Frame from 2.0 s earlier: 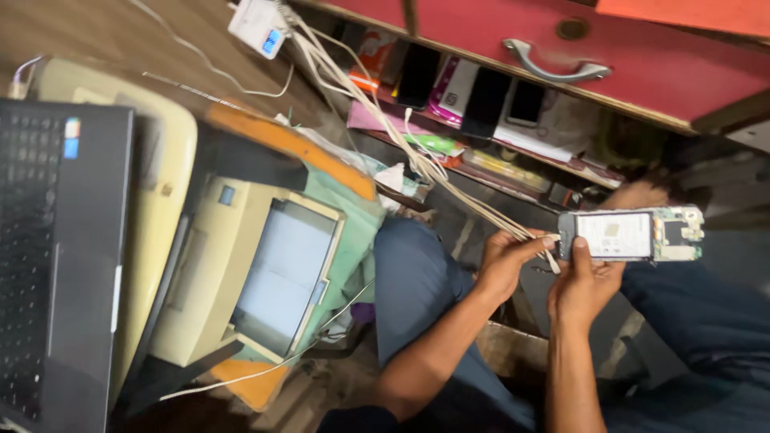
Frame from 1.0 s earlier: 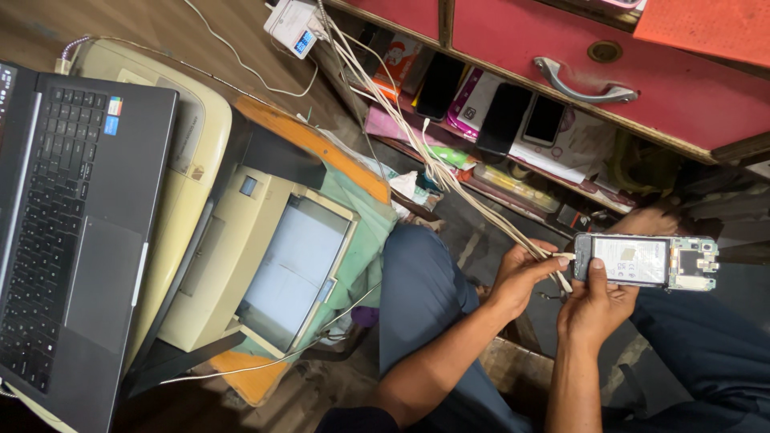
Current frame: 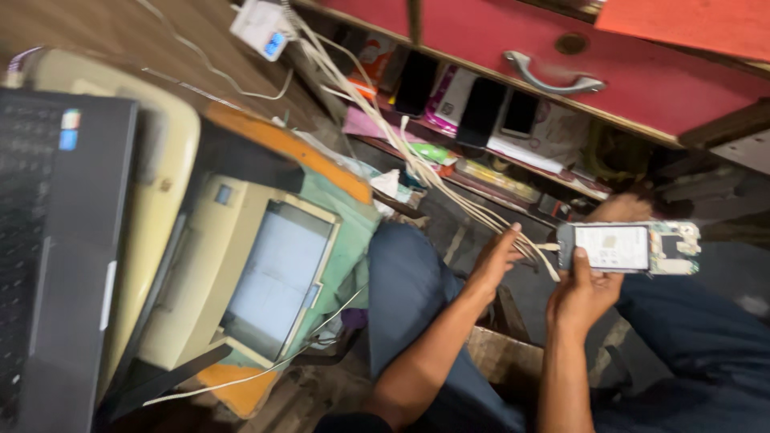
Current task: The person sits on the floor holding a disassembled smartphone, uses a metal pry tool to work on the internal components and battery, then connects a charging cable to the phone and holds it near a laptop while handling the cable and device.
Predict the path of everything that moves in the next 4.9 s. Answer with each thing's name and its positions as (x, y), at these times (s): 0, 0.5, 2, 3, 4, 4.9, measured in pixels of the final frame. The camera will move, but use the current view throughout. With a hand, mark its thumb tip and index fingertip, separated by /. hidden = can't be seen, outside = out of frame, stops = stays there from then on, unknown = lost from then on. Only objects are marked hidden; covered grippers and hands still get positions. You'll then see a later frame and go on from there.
disassembled smartphone: (627, 247) (626, 249) (523, 231) (525, 238) (534, 241) (535, 244)
bunch of white charging cables: (421, 168) (424, 172) (383, 151) stops
left hand: (518, 223)/(525, 233) (516, 228)/(522, 236) (504, 244)/(506, 226) (507, 252)/(507, 232) (514, 259)/(511, 239) (516, 258)/(517, 240)
right hand: (579, 251)/(605, 241) (580, 254)/(605, 243) (565, 254)/(570, 241) (552, 252)/(563, 248) (555, 241)/(593, 229) (557, 246)/(581, 223)

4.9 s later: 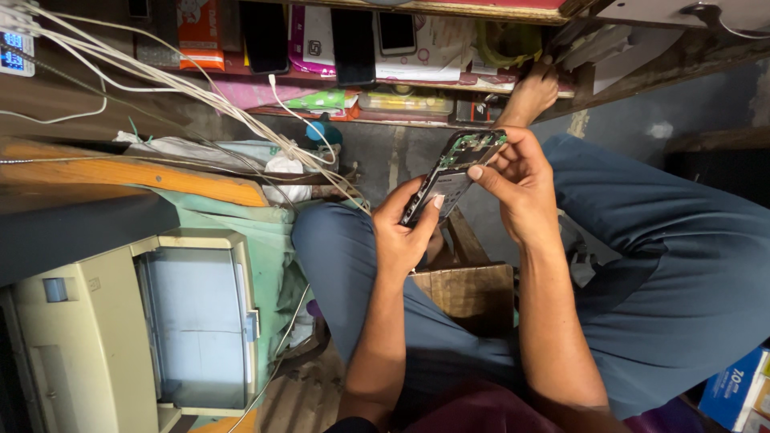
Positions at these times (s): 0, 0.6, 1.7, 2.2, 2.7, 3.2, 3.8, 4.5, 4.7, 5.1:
disassembled smartphone: (452, 177) (452, 181) (455, 181) (455, 180) (463, 171) (460, 168) (459, 168) (427, 158) (427, 154) (397, 155)
left hand: (439, 198)/(432, 179) (434, 206)/(428, 183) (440, 206)/(432, 184) (440, 206)/(432, 184) (446, 197)/(435, 176) (446, 196)/(436, 176) (444, 195)/(437, 176) (413, 177)/(401, 154) (418, 181)/(387, 144) (421, 183)/(381, 140)
right hand: (473, 171)/(489, 136) (471, 187)/(488, 141) (478, 172)/(495, 135) (478, 173)/(497, 137) (484, 160)/(503, 133) (484, 158)/(501, 131) (487, 159)/(504, 129) (445, 172)/(441, 149) (445, 173)/(443, 151) (422, 186)/(414, 164)

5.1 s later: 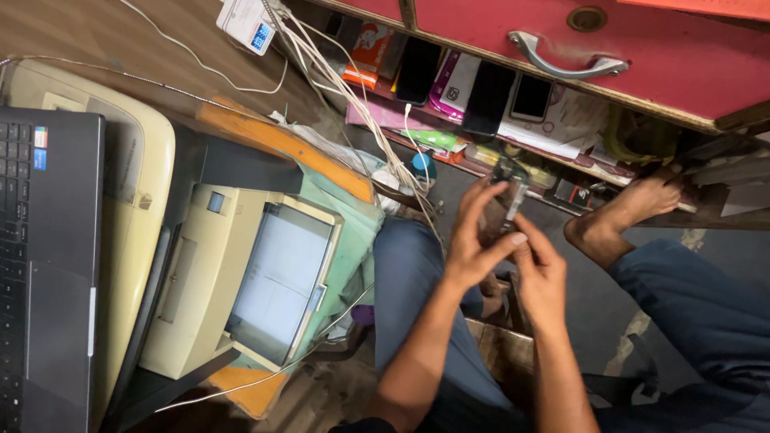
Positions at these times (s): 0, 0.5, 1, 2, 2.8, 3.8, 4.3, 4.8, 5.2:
disassembled smartphone: (503, 204) (417, 203) (417, 206) (418, 208) (417, 208) (407, 204) (414, 205) (395, 202) (405, 201)
left hand: (518, 236)/(495, 186) (394, 212)/(420, 167) (388, 219)/(416, 166) (390, 222)/(418, 168) (388, 222)/(420, 168) (392, 216)/(391, 169) (379, 216)/(395, 168) (356, 211)/(377, 167) (368, 207)/(391, 165)
right hand: (515, 240)/(513, 218) (499, 240)/(492, 227) (496, 241)/(487, 229) (494, 242)/(485, 230) (492, 242)/(483, 231) (446, 260)/(454, 248) (456, 258)/(462, 249) (452, 256)/(457, 248) (484, 241)/(481, 237)

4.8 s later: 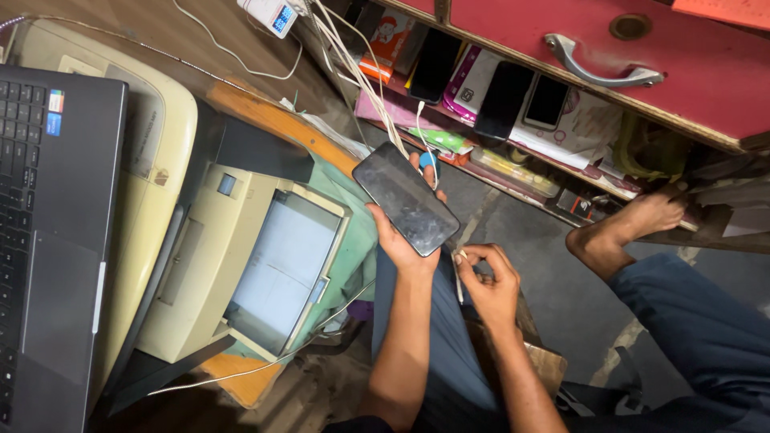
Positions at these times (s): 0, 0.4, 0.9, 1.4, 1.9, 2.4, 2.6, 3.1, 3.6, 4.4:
disassembled smartphone: (405, 198) (416, 198) (515, 202) (520, 219) (507, 220) (519, 219) (528, 223) (572, 233) stops
purple braided USB cable with white plug: (283, 107) (283, 107) hidden hidden hidden hidden hidden hidden hidden (308, 139)
left hand: (366, 205)/(390, 161) (378, 201)/(404, 161) (521, 213)/(498, 180) (515, 221)/(515, 208) (510, 217)/(509, 207) (515, 217)/(513, 210) (525, 217)/(520, 207) (432, 255)/(422, 253) (392, 312)/(385, 322) (415, 292)/(410, 287)
right hand: (458, 257)/(464, 249) (490, 244)/(487, 239) (540, 238)/(528, 219) (526, 244)/(531, 219) (514, 247)/(519, 222) (524, 248)/(530, 223) (531, 251)/(534, 225) (582, 256)/(586, 229) stops

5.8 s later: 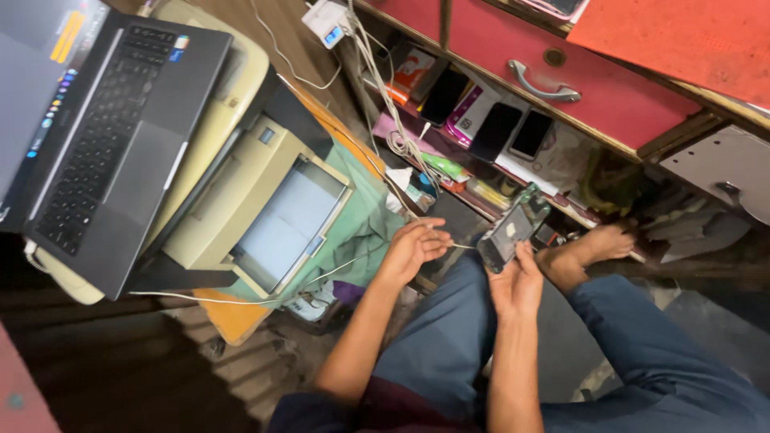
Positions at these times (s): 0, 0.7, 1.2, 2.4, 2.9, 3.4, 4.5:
disassembled smartphone: (514, 227) (533, 213) (467, 177) (469, 179) (475, 189) (465, 258) (456, 264)
purple braided USB cable with white plug: (383, 174) (388, 203) (398, 220) (399, 220) (400, 219) (392, 215) (389, 212)
left hand: (431, 222)/(447, 215) (503, 234)/(515, 207) (456, 202)/(452, 176) (470, 221)/(455, 182) (471, 236)/(458, 194) (456, 239)/(462, 217) (454, 250)/(452, 222)
right hand: (519, 245)/(517, 225) (544, 235)/(548, 214) (508, 238)/(521, 218) (487, 247)/(484, 246) (519, 250)/(519, 239) (490, 305)/(497, 292) (480, 314)/(489, 300)

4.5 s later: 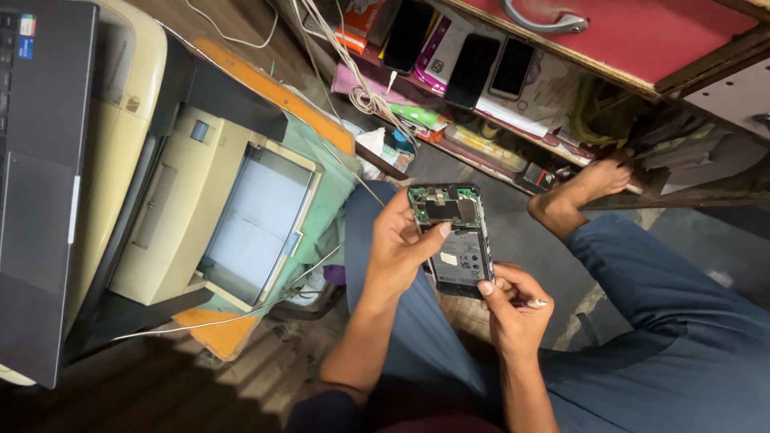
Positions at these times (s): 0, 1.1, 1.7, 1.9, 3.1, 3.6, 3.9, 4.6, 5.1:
disassembled smartphone: (452, 239) (457, 234) (461, 229) (465, 225) (429, 189) (447, 182) (439, 188) (382, 203) (373, 210)
purple braided USB cable with white plug: (367, 189) (367, 190) (368, 190) (368, 191) (367, 196) (376, 209) (362, 202) (309, 200) (298, 196)
left hand: (449, 228)/(442, 196) (451, 223)/(451, 191) (451, 227)/(447, 185) (462, 258)/(448, 199) (451, 249)/(406, 173) (462, 240)/(428, 168) (449, 245)/(419, 170) (393, 229)/(359, 179) (380, 239)/(347, 202)
right hand: (483, 285)/(491, 269) (487, 276)/(494, 261) (492, 271)/(494, 257) (497, 267)/(497, 251) (474, 264)/(475, 259) (481, 251)/(489, 246) (505, 225)/(511, 227) (433, 176)/(418, 130) (411, 189)/(396, 150)

